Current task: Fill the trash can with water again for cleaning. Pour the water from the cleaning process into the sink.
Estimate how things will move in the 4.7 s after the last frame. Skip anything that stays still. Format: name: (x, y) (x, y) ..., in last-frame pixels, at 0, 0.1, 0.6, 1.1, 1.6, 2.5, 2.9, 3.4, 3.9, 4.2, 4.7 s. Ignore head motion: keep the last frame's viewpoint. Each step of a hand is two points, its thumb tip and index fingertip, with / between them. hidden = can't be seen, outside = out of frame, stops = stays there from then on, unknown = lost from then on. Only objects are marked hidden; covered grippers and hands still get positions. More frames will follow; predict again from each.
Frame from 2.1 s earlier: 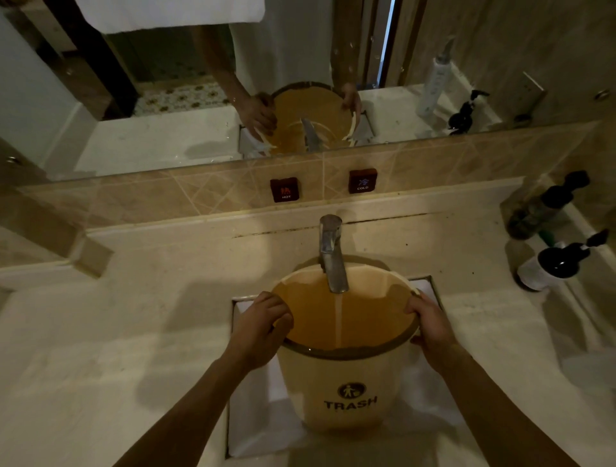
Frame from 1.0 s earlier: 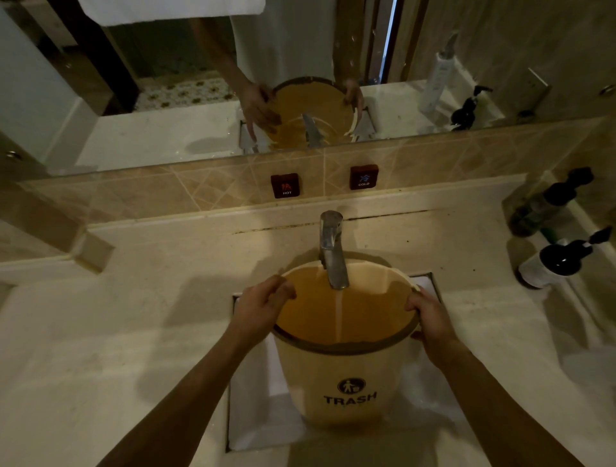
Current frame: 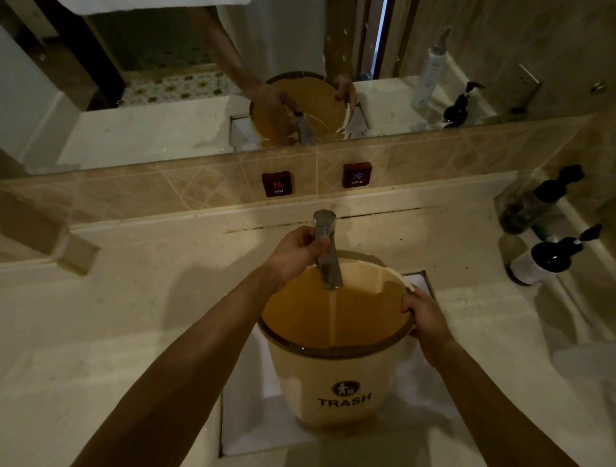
beige plastic trash can: (337, 344) (337, 343) (337, 344) (317, 348) (299, 353) (286, 401) (302, 430) (338, 402) (337, 392) (357, 381) (343, 386)
left hand: (326, 239)/(327, 241) (327, 243)/(327, 241) (270, 252)/(270, 243) (254, 273)/(274, 273) (271, 259)/(252, 240) (152, 358)/(193, 341) (150, 409)/(201, 377) (190, 352)/(229, 324) (193, 347)/(237, 313) (223, 324)/(260, 317) (210, 323)/(250, 314)
right hand: (399, 307)/(387, 295) (400, 307)/(387, 293) (402, 291)/(385, 288) (401, 308)/(369, 302) (375, 318)/(336, 316) (412, 311)/(353, 312) (435, 329)/(371, 336) (448, 289)/(385, 292) (441, 282)/(382, 295) (463, 271)/(405, 289) (446, 273)/(392, 288)

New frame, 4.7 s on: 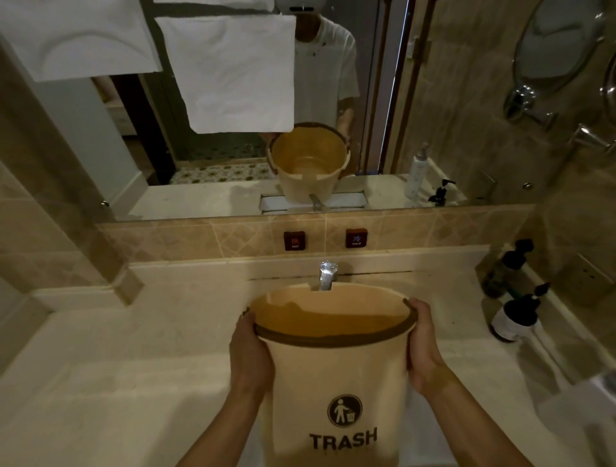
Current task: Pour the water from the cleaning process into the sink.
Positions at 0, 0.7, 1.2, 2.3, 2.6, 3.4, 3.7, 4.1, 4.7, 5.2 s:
beige plastic trash can: (335, 376) (338, 367) (340, 377) (319, 383) (326, 393) (338, 388) (337, 367) (329, 367) (331, 390) (321, 394)
left hand: (245, 312)/(271, 315) (254, 300)/(273, 300) (252, 315)/(272, 314) (232, 318)/(254, 320) (235, 321)/(260, 322) (244, 321)/(269, 331) (245, 322)/(268, 324) (238, 320)/(262, 323) (234, 317)/(258, 327) (237, 310)/(253, 323)
right hand: (412, 294)/(376, 309) (417, 288)/(387, 304) (416, 293)/(384, 307) (403, 300)/(372, 309) (403, 301)/(376, 314) (407, 292)/(385, 308) (406, 289)/(380, 298) (403, 292)/(378, 302) (400, 299)/(385, 314) (397, 307)/(384, 323)

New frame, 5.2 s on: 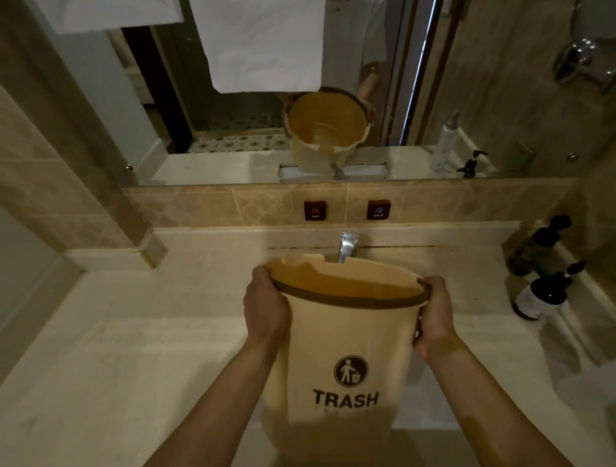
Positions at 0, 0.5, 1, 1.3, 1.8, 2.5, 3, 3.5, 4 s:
beige plastic trash can: (342, 356) (333, 357) (304, 343) (271, 353) (264, 351) (247, 312) (236, 316) (237, 312) (254, 303)
left hand: (261, 272)/(276, 286) (260, 272)/(275, 286) (287, 236)/(291, 247) (299, 249)/(299, 257) (312, 246)/(303, 268) (338, 225)/(315, 242) (332, 229)/(307, 245) (249, 188)/(245, 205) (174, 271)/(179, 266)
right hand: (421, 278)/(408, 293) (416, 280)/(400, 277) (377, 311)/(359, 328) (348, 348)/(327, 359) (331, 366)/(315, 365) (305, 358)/(289, 354) (299, 362)/(280, 359) (323, 311)/(307, 316) (313, 281)/(311, 263)

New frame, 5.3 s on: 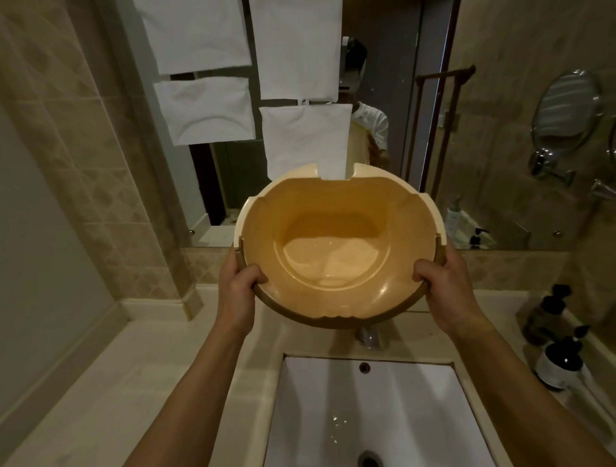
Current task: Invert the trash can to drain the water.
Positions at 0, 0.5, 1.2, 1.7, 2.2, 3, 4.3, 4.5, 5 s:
beige plastic trash can: (339, 246) (350, 241) (346, 248) (329, 269) (267, 296) (263, 307) (204, 331) (208, 341) (217, 347)
left hand: (265, 274)/(266, 264) (275, 268)/(278, 255) (275, 262)/(277, 256) (286, 247)/(287, 228) (340, 275)/(336, 240) (109, 321)/(111, 317) (150, 290)/(168, 290) (153, 302)/(173, 302) (161, 318)/(176, 311)
right hand: (411, 272)/(409, 233) (421, 265)/(421, 232) (415, 266)/(411, 236) (380, 306)/(386, 281) (321, 364)/(324, 346) (293, 375)/(293, 371) (260, 328)/(250, 332) (264, 341)/(254, 344) (273, 347)/(265, 355)

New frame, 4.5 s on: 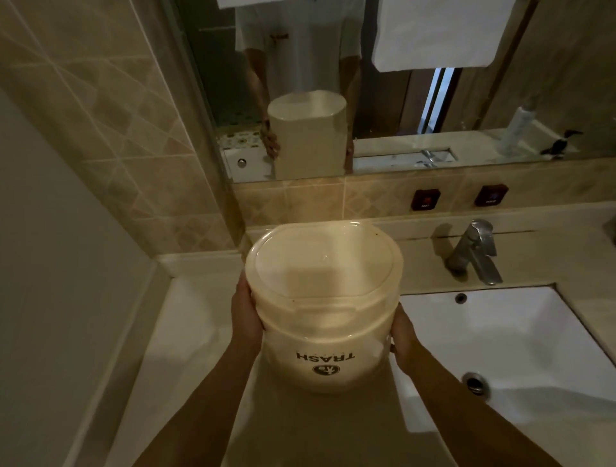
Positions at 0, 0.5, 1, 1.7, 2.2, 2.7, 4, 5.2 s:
beige plastic trash can: (324, 304) (325, 306) (326, 306) (326, 318) (326, 318) (326, 318) (328, 302) (333, 299)
left hand: (249, 268)/(272, 264) (251, 282)/(271, 272) (249, 282)/(271, 275) (234, 333)/(243, 329) (240, 352)/(246, 326) (242, 346)/(249, 323) (252, 287)/(264, 273) (256, 279)/(269, 284)
right hand: (387, 294)/(375, 299) (388, 296)/(375, 305) (391, 287)/(378, 292) (415, 312)/(412, 296) (414, 331)/(418, 303) (415, 328)/(416, 304) (401, 285)/(396, 270) (396, 272)/(383, 274)

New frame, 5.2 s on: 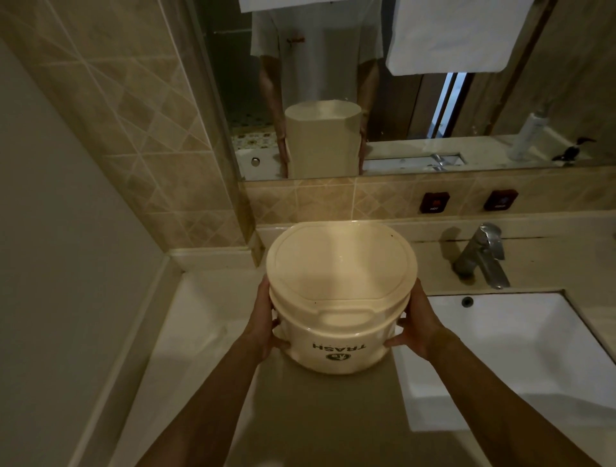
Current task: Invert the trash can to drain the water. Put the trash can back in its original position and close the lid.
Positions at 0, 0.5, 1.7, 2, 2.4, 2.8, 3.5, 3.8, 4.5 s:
beige plastic trash can: (341, 297) (351, 281) (429, 425) outside outside hidden hidden hidden hidden
left hand: (267, 273)/(279, 279) (263, 267)/(286, 266) (283, 414)/(307, 355) outside outside unknown
right hand: (404, 271)/(390, 274) (424, 270)/(402, 266) (573, 358)/(509, 330) (479, 358)/(445, 381) outside unknown

